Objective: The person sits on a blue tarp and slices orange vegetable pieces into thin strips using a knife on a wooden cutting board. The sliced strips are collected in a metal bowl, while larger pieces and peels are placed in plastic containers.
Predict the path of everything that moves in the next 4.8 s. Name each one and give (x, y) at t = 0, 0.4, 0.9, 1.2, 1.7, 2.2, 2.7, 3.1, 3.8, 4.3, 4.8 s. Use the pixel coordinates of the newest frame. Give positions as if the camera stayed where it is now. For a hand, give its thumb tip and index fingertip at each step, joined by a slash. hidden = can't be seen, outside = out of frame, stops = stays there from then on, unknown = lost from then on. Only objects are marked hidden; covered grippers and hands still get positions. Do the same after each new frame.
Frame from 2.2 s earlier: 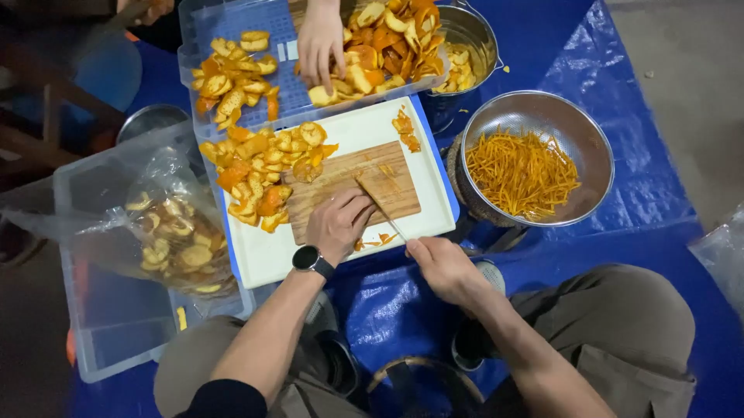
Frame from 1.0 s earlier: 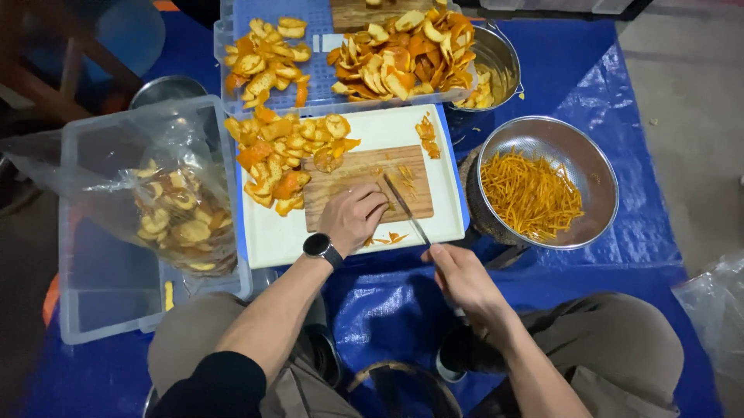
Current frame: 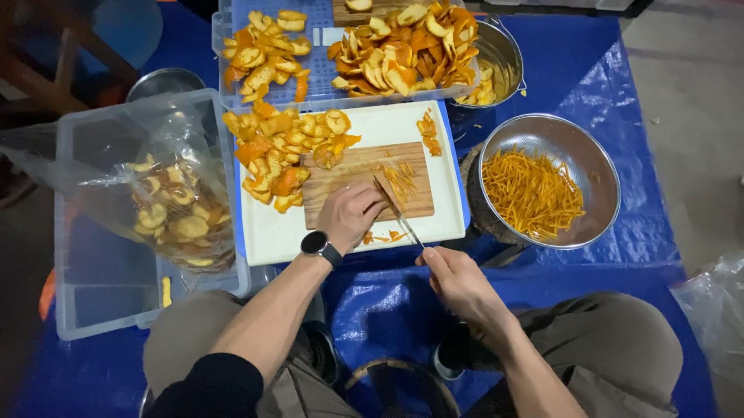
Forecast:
kitchen knife with wooden handle: (413, 235) (406, 231) (410, 236) (408, 232) (411, 239) (419, 235) (418, 233) (412, 235) (411, 224) (402, 228) (398, 226)
stack of dull orange peel pieces: hidden hidden hidden hidden hidden hidden hidden hidden (304, 143) (292, 125) (303, 120)
left hand: (385, 201)/(378, 205) (383, 200)/(378, 202) (382, 199)/(376, 203) (381, 201)/(374, 206) (383, 201)/(372, 209) (385, 209)/(376, 214) (381, 195)/(399, 196) (369, 173)/(390, 176) (316, 163)/(313, 147) (299, 129)/(296, 112) (303, 124)/(306, 121)
right hand: (428, 249)/(421, 280) (418, 243)/(412, 271) (423, 253)/(421, 280) (422, 248)/(415, 273) (422, 256)/(423, 285) (433, 249)/(428, 278) (428, 246)/(429, 255) (414, 251)/(426, 256) (430, 240)/(413, 260) (418, 244)/(403, 264) (414, 246)/(403, 265)

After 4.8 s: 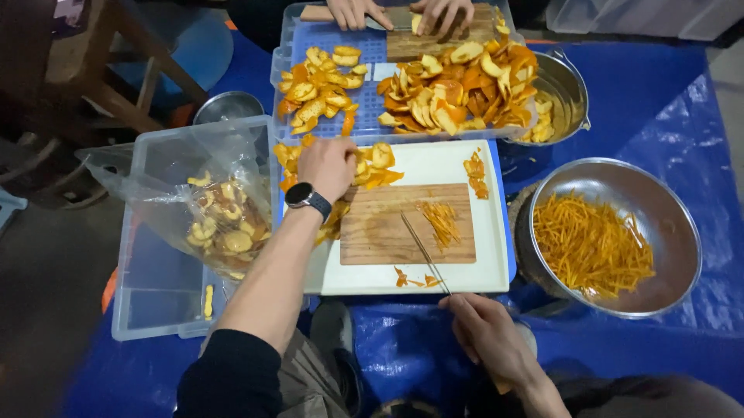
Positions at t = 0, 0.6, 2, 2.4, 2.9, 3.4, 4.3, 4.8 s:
kitchen knife with wooden handle: (437, 274) (444, 283) (449, 299) (443, 310) (454, 305) (451, 307) (447, 289) (443, 282)
stack of dull orange peel pieces: (349, 152) (413, 241) (394, 236) (389, 237) (389, 232) (404, 232) (411, 242) (410, 243)
left hand: (348, 157)/(352, 153) (410, 235)/(397, 226) (389, 243)/(384, 227) (375, 238)/(380, 214) (367, 244)/(370, 233) (395, 226)/(395, 233) (411, 235)/(395, 235) (411, 246)/(408, 243)
right hand: (454, 298)/(439, 317) (457, 295)/(438, 308) (463, 323)/(448, 351) (460, 334)/(451, 366) (471, 330)/(456, 357) (467, 331)/(456, 362) (460, 302)/(448, 337) (461, 290)/(451, 323)

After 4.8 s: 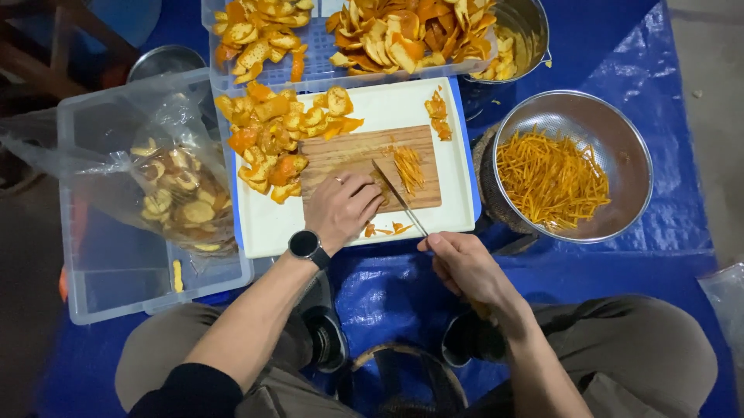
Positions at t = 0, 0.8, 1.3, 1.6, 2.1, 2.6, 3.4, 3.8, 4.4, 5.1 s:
kitchen knife with wooden handle: (417, 225) (408, 234) (399, 223) (413, 224) (400, 223) (408, 234) (406, 234) (406, 230) (398, 227) (402, 231)
left hand: (383, 193)/(380, 191) (384, 189)/(374, 194) (384, 189)/(372, 193) (382, 190)/(376, 192) (380, 189)/(374, 191) (374, 191)/(366, 196) (364, 191)/(366, 194) stops
right hand: (435, 232)/(427, 264) (423, 245)/(422, 285) (409, 234)/(414, 269) (426, 236)/(426, 274) (411, 237)/(406, 260) (421, 251)/(412, 283) (421, 255)/(411, 280) (423, 253)/(412, 273) (409, 240)/(402, 264) (415, 245)/(411, 275)

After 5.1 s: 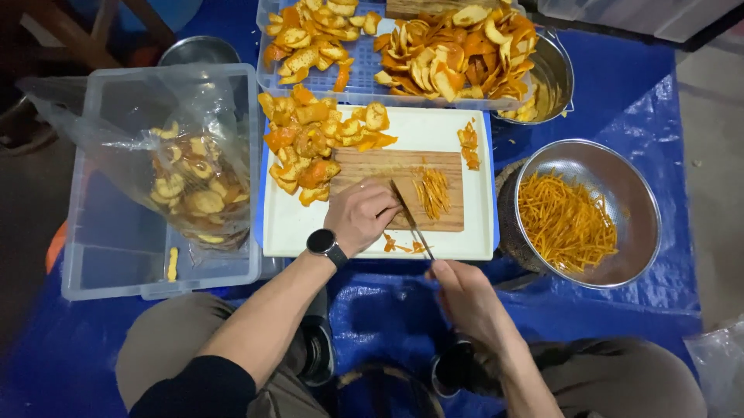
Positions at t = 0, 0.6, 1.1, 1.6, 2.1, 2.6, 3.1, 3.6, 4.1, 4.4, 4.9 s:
kitchen knife with wooden handle: (425, 246) (424, 253) (437, 246) (424, 248) (445, 243) (448, 244) (439, 244) (437, 245) (435, 245) (432, 249) (428, 249)
stack of bright orange peel pieces: hidden hidden hidden hidden hidden hidden (370, 126) (348, 129) (353, 125) (358, 119) (402, 209)
left hand: (394, 206)/(392, 209) (388, 205)/(384, 213) (386, 210)/(391, 205) (396, 208)/(387, 208) (401, 212)/(406, 207) (418, 202)/(434, 204) (361, 143)/(387, 123) (350, 138)/(358, 136) (344, 133)/(349, 132) (348, 123)/(356, 104) (390, 211)/(388, 201)
right hand: (437, 261)/(429, 291) (439, 276)/(428, 299) (453, 266)/(437, 289) (438, 271)/(429, 296) (456, 252)/(448, 297) (447, 255)/(452, 268) (457, 262)/(442, 287) (456, 263)/(433, 290) (451, 265)/(432, 290) (450, 267)/(432, 294) (444, 269)/(426, 289)

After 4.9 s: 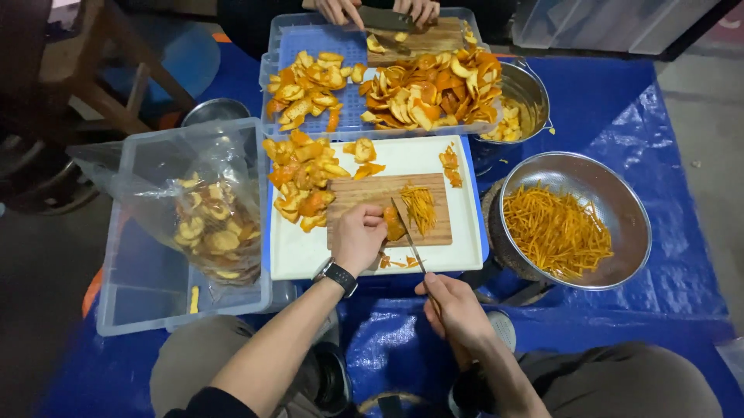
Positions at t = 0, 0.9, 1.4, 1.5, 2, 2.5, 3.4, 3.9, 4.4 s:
kitchen knife with wooden handle: (417, 257) (415, 266) (427, 262) (425, 266) (408, 267) (394, 253) (448, 272) (423, 276) (411, 266)
stack of bright orange peel pieces: (392, 223) (379, 220) (373, 222) (377, 223) (374, 220) (373, 219) (363, 214) stops
left hand: (382, 226)/(380, 217) (376, 225)/(372, 219) (358, 223)/(366, 209) (362, 220)/(369, 209) (375, 229)/(375, 225) (380, 226)/(372, 228) (397, 265)/(405, 263) (358, 233)/(360, 218) (368, 233)/(367, 224)
right hand: (432, 274)/(418, 294) (431, 284)/(414, 302) (442, 280)/(425, 299) (441, 284)/(425, 304) (420, 285)/(410, 305) (402, 267)/(401, 297) (464, 296)/(447, 318) (437, 296)/(426, 321) (424, 282)/(411, 304)

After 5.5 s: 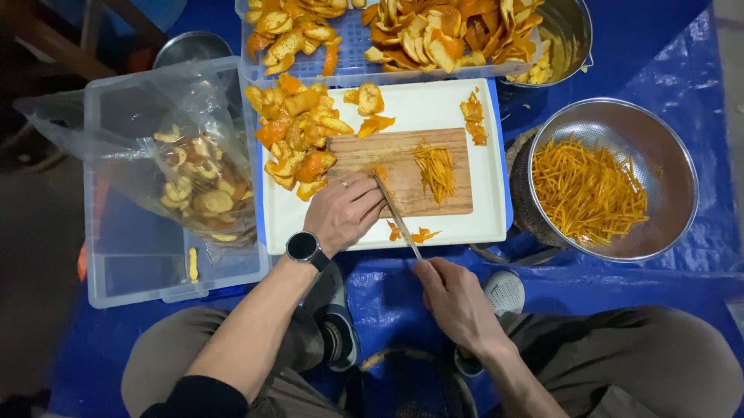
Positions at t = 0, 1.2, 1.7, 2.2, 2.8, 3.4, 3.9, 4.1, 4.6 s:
kitchen knife with wooden handle: (412, 243) (400, 225) (407, 239) (414, 239) (394, 228) (407, 240) (420, 234) (409, 240) (400, 235)
stack of bright orange peel pieces: (378, 182) (375, 189) (375, 191) (372, 190) (370, 193) stops
left hand: (379, 199)/(381, 194) (385, 196)/(380, 200) (382, 193)/(377, 200) (380, 197)/(378, 197) (383, 197)/(375, 202) (383, 197)/(370, 207) stops
right hand: (418, 263)/(413, 286) (407, 241)/(411, 277) (420, 254)/(420, 301) (434, 254)/(417, 283) (407, 241)/(403, 267) (423, 258)/(414, 288) (440, 253)/(421, 276) (425, 261)/(414, 290) (410, 248)/(405, 275)

